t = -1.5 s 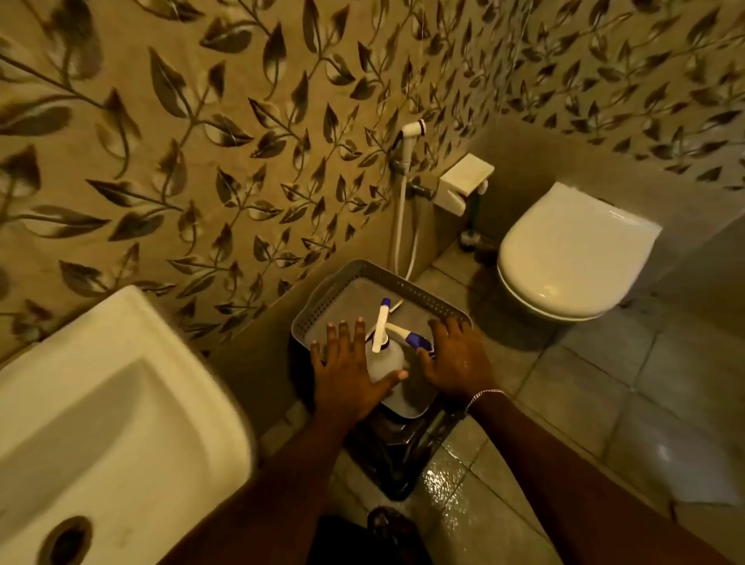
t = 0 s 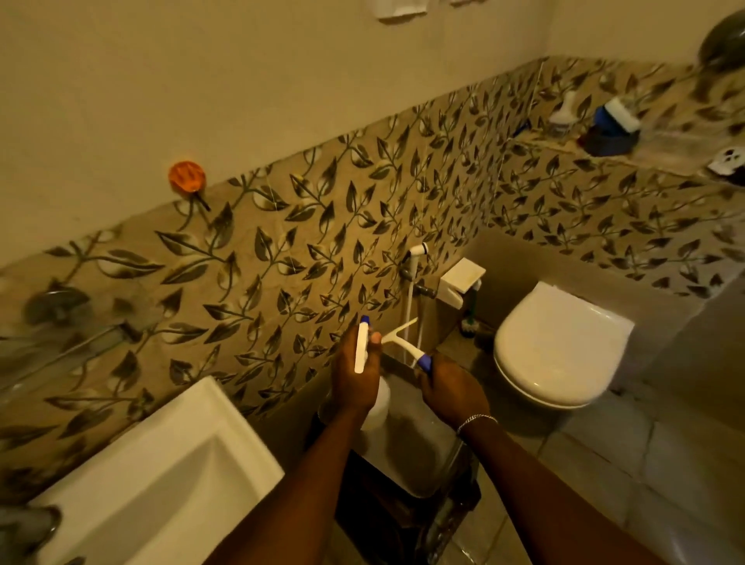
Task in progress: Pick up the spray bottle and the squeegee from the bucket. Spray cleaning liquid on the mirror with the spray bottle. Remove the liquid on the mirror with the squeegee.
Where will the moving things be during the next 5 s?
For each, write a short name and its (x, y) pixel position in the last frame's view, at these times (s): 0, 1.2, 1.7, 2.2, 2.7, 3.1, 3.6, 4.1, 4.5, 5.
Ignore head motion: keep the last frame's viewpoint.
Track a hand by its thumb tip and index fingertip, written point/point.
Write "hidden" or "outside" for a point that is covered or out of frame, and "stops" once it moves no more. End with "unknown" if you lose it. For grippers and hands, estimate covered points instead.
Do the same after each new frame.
white spray bottle with blue nozzle: (370, 384) outside hidden hidden hidden outside hidden hidden hidden hidden
white squeegee with blue handle: (404, 345) (41, 8) hidden hidden hidden hidden hidden hidden hidden outside
left hand: (375, 336)/(371, 330) outside unknown
right hand: (416, 371)/(424, 364) (103, 133)/(148, 141) unknown

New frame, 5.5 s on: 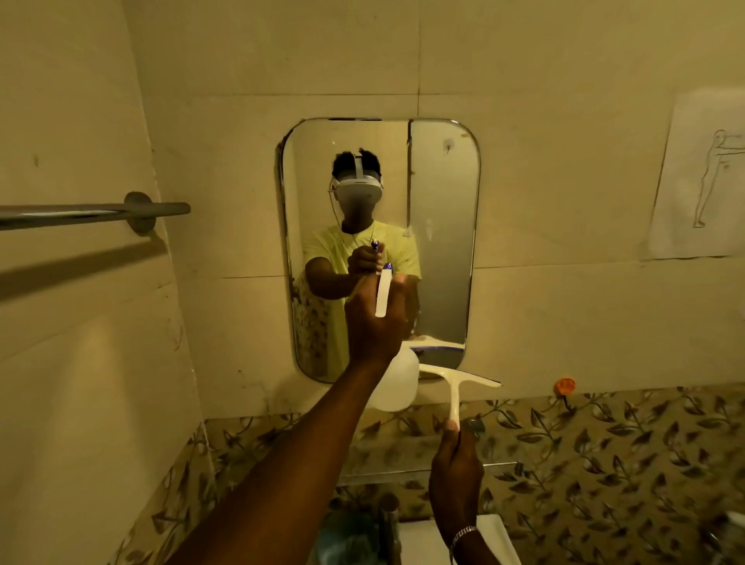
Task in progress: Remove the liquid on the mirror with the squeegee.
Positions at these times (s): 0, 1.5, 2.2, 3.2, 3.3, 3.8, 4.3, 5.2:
white spray bottle with blue nozzle: (391, 359) (403, 459) (375, 455) (368, 451) (370, 448) (370, 446) (371, 440) (419, 378)
white squeegee with blue handle: (454, 397) (478, 262) (416, 146) (463, 257) (471, 207) (475, 149) (455, 425) (513, 352)
left hand: (395, 276)/(391, 278) (406, 374)/(406, 388) (377, 369)/(378, 380) (375, 370)/(373, 380) (375, 368)/(374, 379) (378, 368)/(376, 375) (374, 361)/(374, 374) (427, 298)/(426, 311)
right hand: (452, 427)/(444, 429) (479, 293)/(466, 300) (421, 157)/(413, 173) (466, 280)/(455, 285) (476, 228)/(465, 238) (483, 162)/(473, 178) (457, 446)/(447, 451) (515, 377)/(500, 384)

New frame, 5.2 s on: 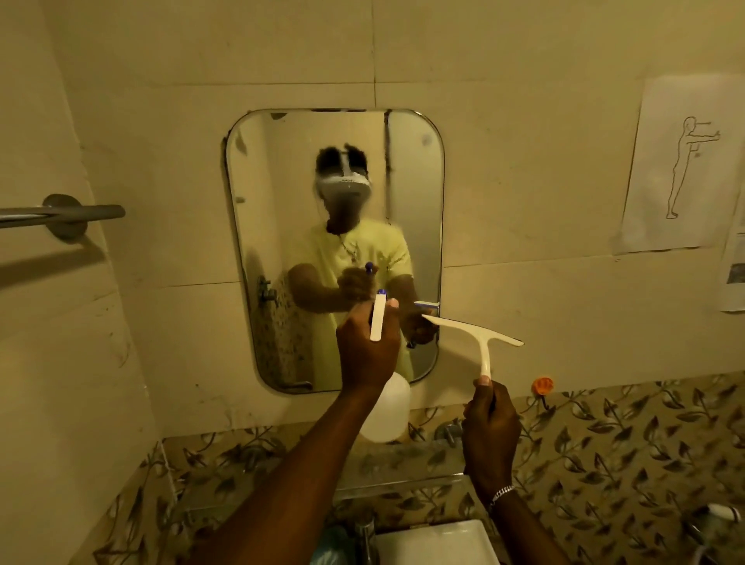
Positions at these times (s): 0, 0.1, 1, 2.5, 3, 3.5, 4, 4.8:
white spray bottle with blue nozzle: (383, 388) (391, 421) (311, 412) (298, 399) (294, 402) (301, 399) (293, 408) (247, 402)
white squeegee with blue handle: (484, 355) (490, 359) (462, 371) (414, 133) (410, 142) (414, 345) (403, 376) (325, 134)
left hand: (390, 301)/(390, 315) (395, 329)/(396, 346) (308, 327)/(314, 347) (291, 313)/(294, 317) (288, 322)/(288, 324) (294, 318)/(300, 323) (285, 324)/(292, 332) (239, 318)/(246, 323)
right hand: (486, 382)/(471, 389) (492, 382)/(475, 392) (464, 395)/(449, 406) (424, 147)/(409, 160) (413, 163)/(404, 175) (417, 377)/(411, 375) (407, 406)/(397, 401) (331, 152)/(334, 154)

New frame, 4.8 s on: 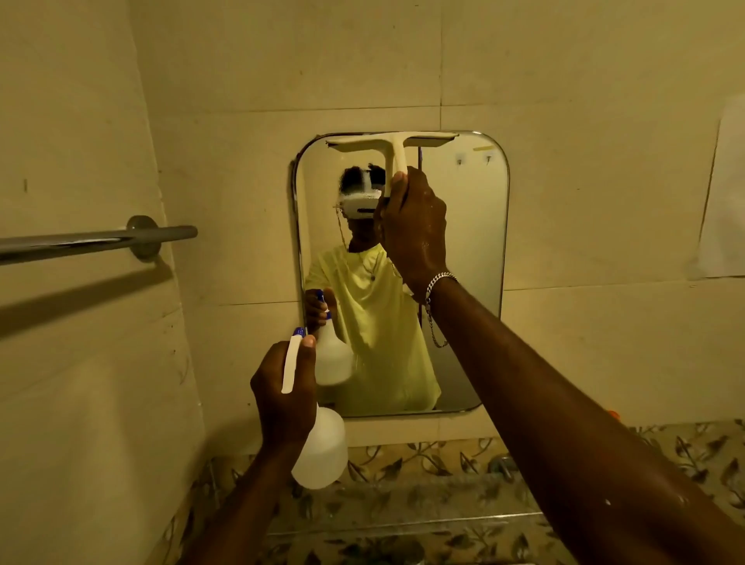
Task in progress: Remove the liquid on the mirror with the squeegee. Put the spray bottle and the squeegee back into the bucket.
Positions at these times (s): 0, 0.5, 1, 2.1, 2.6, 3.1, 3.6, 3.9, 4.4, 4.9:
white spray bottle with blue nozzle: (314, 429) (317, 430) (314, 446) (288, 438) (282, 442) (320, 467) (450, 490) (545, 525) outside outside
white squeegee with blue handle: (399, 157) (397, 233) (410, 457) (348, 164) (352, 378) (415, 458) (522, 449) (615, 473) outside outside
left hand: (308, 341)/(310, 345) (312, 344)/(313, 349) (309, 358)/(311, 365) (281, 351)/(289, 358) (278, 359)/(286, 363) (320, 381)/(323, 389) (454, 401)/(452, 411) (552, 432)/(546, 440) outside/(712, 554) outside
right hand: (406, 175)/(404, 177) (396, 261)/(395, 255) (411, 481)/(406, 477) (348, 183)/(353, 183) (348, 416)/(348, 405) (417, 496)/(406, 491) (532, 489)/(518, 479) (625, 516)/(608, 511) outside outside

